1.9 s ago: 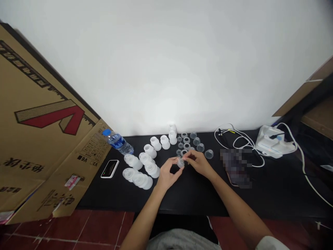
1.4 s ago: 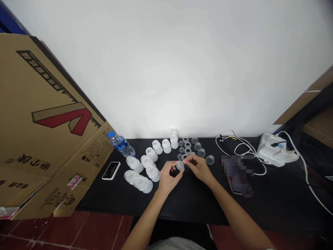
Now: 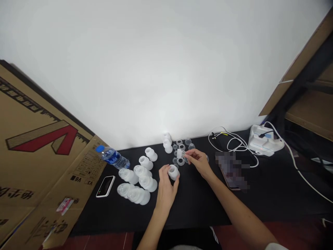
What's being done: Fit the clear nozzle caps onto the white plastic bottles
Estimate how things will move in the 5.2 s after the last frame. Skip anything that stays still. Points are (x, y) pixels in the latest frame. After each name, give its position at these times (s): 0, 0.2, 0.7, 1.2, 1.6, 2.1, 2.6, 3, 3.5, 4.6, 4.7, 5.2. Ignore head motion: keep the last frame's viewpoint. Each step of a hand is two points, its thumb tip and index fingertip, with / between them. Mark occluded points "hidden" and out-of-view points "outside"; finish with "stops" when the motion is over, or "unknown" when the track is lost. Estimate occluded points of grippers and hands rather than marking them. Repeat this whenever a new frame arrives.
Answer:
white plastic bottle: (173, 173) (174, 173) (166, 164) (167, 161) (168, 165) (168, 168) stops
clear nozzle with screw collar: (181, 153) (181, 153) (181, 153) (181, 155) (180, 158) (179, 162) (179, 162) stops
left hand: (177, 176)/(171, 167) (177, 176)/(169, 165) (169, 168)/(164, 157) (168, 166)/(164, 158) (165, 169)/(164, 163) (165, 170)/(164, 164) stops
right hand: (185, 155)/(186, 155) (186, 154)/(186, 154) (186, 153)/(187, 153) (186, 154)/(186, 155) (186, 155)/(186, 157) (184, 159)/(183, 159) (183, 160)/(185, 162) (183, 160)/(184, 161) (184, 161)/(184, 161) (182, 161)/(186, 169) (183, 159)/(186, 168) (181, 162)/(185, 168)

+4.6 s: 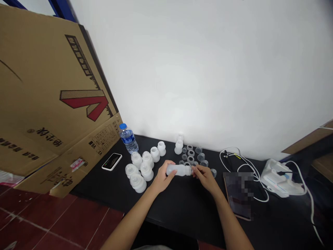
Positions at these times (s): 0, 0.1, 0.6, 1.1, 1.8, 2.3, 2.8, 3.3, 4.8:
clear dome cap: (204, 164) (204, 164) (204, 164) (204, 164) (204, 164) (204, 164) (204, 164) (204, 164) (193, 164)
left hand: (174, 169)/(174, 165) (174, 169)/(174, 164) (174, 169)/(174, 165) (179, 174)/(176, 165) (177, 170)/(173, 162) (176, 170)/(173, 162) (179, 175)/(176, 166) (179, 176)/(180, 166) (178, 172)/(178, 164)
right hand: (193, 167)/(193, 175) (194, 165)/(193, 175) (192, 167)/(193, 175) (195, 162)/(198, 177) (197, 161)/(198, 169) (200, 160)/(200, 166) (191, 168)/(188, 165) (189, 170)/(188, 165) (196, 163)/(194, 161)

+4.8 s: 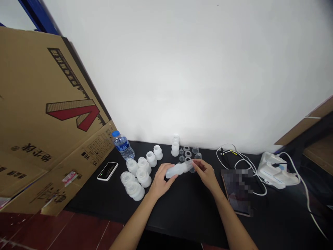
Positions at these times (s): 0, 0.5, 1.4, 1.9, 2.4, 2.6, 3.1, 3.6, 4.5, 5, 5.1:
white plastic bottle: (175, 170) (174, 171) (174, 173) (173, 173) (165, 187) (161, 194) (153, 182) stops
clear dome cap: (190, 165) (189, 166) (188, 168) (171, 172) (162, 186) (158, 194) (151, 179) stops
clear screw ring: hidden hidden hidden (185, 168) (185, 168) (185, 168) (185, 170) (185, 178) (190, 164) (184, 170) (184, 171)
right hand: (192, 164)/(191, 162) (191, 167)/(190, 165) (189, 171)/(194, 171) (181, 181)/(177, 172) (193, 163)/(191, 167) (192, 164)/(190, 170) (184, 176)/(181, 173) (185, 177)/(184, 179) (190, 165)/(190, 167) (184, 174)/(180, 173) (183, 176)/(180, 175)

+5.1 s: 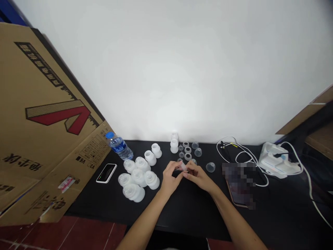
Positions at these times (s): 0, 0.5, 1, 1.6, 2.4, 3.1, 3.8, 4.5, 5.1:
white plastic bottle: (174, 147) (174, 147) (173, 146) (175, 158) (174, 159) (174, 160) (175, 161) stops
clear screw ring: (184, 168) (185, 168) (194, 161) (191, 156) (186, 161) (184, 162) (185, 163) stops
clear silicone nozzle: (183, 166) (184, 166) (195, 161) (192, 155) (189, 161) (188, 163) (189, 164) (190, 165) (191, 163)
left hand: (185, 171)/(183, 163) (184, 170)/(184, 161) (179, 146)/(171, 143) (178, 159)/(172, 154) (168, 155)/(168, 151) (166, 154)/(169, 153) (168, 155)/(170, 153) (169, 156)/(171, 153) (173, 156)/(175, 158)
right hand: (184, 174)/(181, 173) (182, 173)/(179, 168) (192, 164)/(196, 160) (195, 158)/(193, 153) (190, 163)/(191, 163) (189, 165)/(189, 164) (191, 162)/(193, 170) (185, 169)/(187, 158) (187, 167)/(187, 160)

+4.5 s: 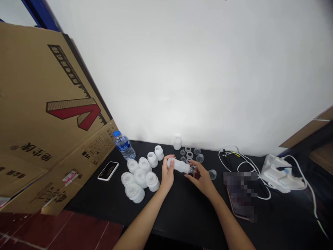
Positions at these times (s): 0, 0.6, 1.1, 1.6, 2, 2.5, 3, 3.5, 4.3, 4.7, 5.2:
white plastic bottle: (177, 165) (178, 166) (186, 172) (189, 179) (191, 185) (192, 185) (191, 185) (189, 179) (173, 163) (176, 165) (181, 169)
clear screw ring: (187, 169) (189, 167) (194, 169) (194, 168) (195, 173) (195, 174) (195, 174) (192, 169) (171, 155) (176, 156) (183, 159)
clear silicone nozzle: (191, 170) (193, 168) (198, 168) (195, 165) (196, 169) (197, 168) (196, 169) (193, 165) (169, 149) (176, 152) (183, 152)
left hand: (172, 159)/(173, 157) (175, 160)/(177, 162) (184, 165)/(186, 174) (193, 183)/(194, 175) (196, 186)/(197, 178) (196, 186)/(195, 169) (196, 187)/(195, 169) (194, 181)/(192, 171) (175, 160)/(171, 156) (180, 163)/(176, 159) (183, 163)/(179, 156)
right hand: (187, 174)/(189, 162) (189, 172)/(189, 165) (192, 169)/(192, 162) (197, 165)/(194, 163) (196, 164)/(195, 169) (199, 162)/(198, 166) (199, 162)/(197, 167) (192, 170)/(189, 166) (192, 166)/(192, 167) (187, 174)/(189, 170) (194, 164)/(193, 169)

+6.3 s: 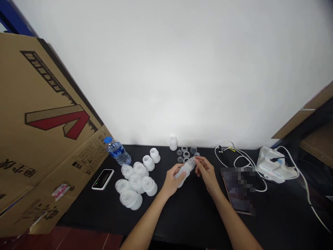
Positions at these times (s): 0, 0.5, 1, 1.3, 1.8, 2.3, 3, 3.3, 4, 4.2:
white plastic bottle: (182, 175) (180, 173) (181, 173) (184, 175) (183, 174) (186, 168) (165, 172) (158, 172) stops
clear dome cap: (191, 164) (186, 160) (188, 163) (190, 168) (190, 167) (198, 160) (164, 168) (156, 168) stops
clear screw ring: (188, 167) (184, 164) (185, 167) (188, 170) (188, 169) (194, 162) (165, 169) (157, 170) stops
clear silicone nozzle: (191, 163) (187, 160) (188, 163) (190, 168) (190, 167) (199, 160) hidden hidden hidden hidden
clear screw ring: (186, 160) (186, 160) (186, 160) (186, 160) (186, 160) (186, 160) (186, 160) (186, 160) (187, 167) (188, 164)
left hand: (186, 171)/(185, 167) (183, 169)/(182, 162) (184, 171)/(183, 166) (188, 177)/(187, 167) (187, 175)/(182, 161) (188, 177)/(181, 161) (192, 187)/(193, 179) (191, 185)/(191, 179) (179, 169)/(181, 166) (180, 168)/(181, 166)
right hand: (195, 160)/(194, 158) (186, 173)/(189, 155) (191, 170)/(191, 162) (191, 165)/(193, 165) (190, 164)/(190, 164) (193, 165)/(193, 164) (164, 173)/(164, 167) (162, 178)/(163, 161) (187, 170)/(187, 170) (187, 164)/(189, 167)

